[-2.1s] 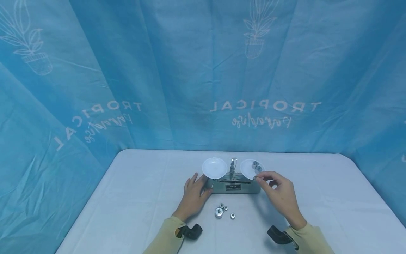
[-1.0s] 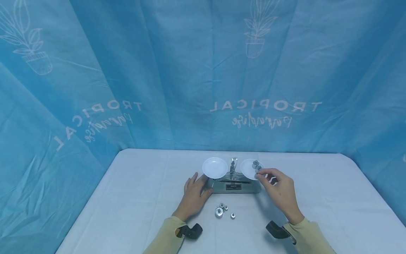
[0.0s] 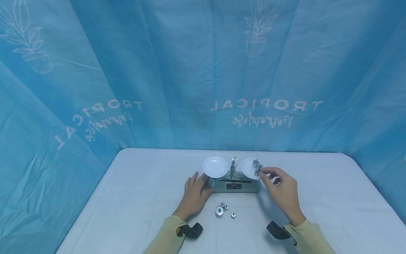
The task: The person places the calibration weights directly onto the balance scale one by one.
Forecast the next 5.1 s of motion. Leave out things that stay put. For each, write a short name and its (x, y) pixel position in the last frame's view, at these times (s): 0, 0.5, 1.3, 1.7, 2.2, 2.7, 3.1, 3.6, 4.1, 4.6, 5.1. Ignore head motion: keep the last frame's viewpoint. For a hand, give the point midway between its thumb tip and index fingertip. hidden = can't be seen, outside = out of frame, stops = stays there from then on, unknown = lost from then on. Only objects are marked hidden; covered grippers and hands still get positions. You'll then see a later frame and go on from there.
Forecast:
right hand: (263, 174) (259, 175) (245, 187) (239, 194) (234, 200) (233, 204) (232, 208) (232, 212) stops

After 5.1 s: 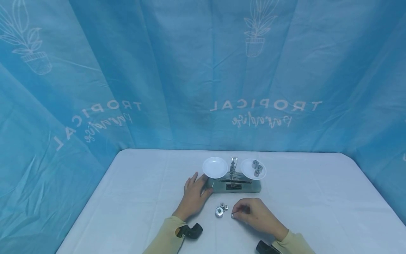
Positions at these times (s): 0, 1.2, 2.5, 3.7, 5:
small steel calibration weight: (233, 215) (235, 208) (242, 193) (247, 183) (250, 176)
right hand: (233, 214) (235, 206) (243, 193) (249, 183) (254, 176)

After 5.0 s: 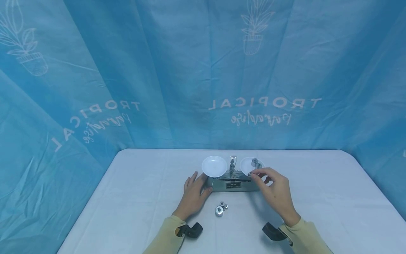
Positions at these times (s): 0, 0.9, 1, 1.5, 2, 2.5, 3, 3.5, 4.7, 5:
right hand: (253, 174) (253, 174) (253, 174) (254, 173) (255, 170) (252, 174) (243, 181) (233, 190) (220, 204) (219, 206)

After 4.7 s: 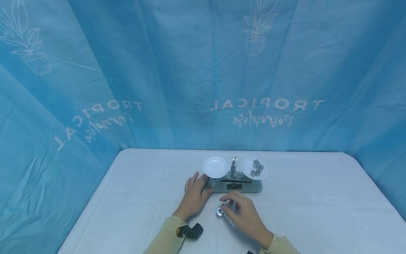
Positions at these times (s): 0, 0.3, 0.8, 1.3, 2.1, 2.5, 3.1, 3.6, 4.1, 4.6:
large steel calibration weight: (219, 212) (219, 212) (219, 212) (220, 213) (218, 212) (219, 210) (219, 206) (219, 197) (220, 188) (217, 180)
right hand: (221, 204) (220, 207) (219, 211) (218, 211) (219, 209) (219, 207) (220, 203) (220, 195) (220, 185) (218, 178)

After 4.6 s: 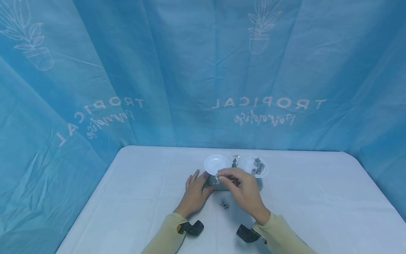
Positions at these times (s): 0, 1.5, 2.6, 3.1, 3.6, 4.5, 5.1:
large steel calibration weight: (218, 178) (213, 165) stops
right hand: (219, 176) (213, 162) (211, 159) (211, 158) (213, 160) (219, 175) (220, 185)

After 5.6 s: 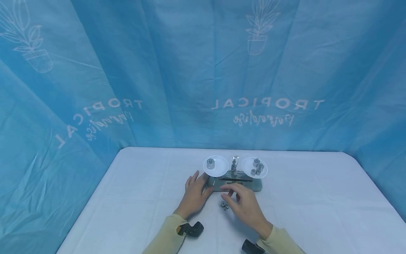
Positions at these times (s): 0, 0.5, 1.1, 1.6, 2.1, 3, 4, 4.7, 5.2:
right hand: (222, 191) (223, 192) (223, 196) (222, 199) (222, 202) (222, 203) (223, 200) stops

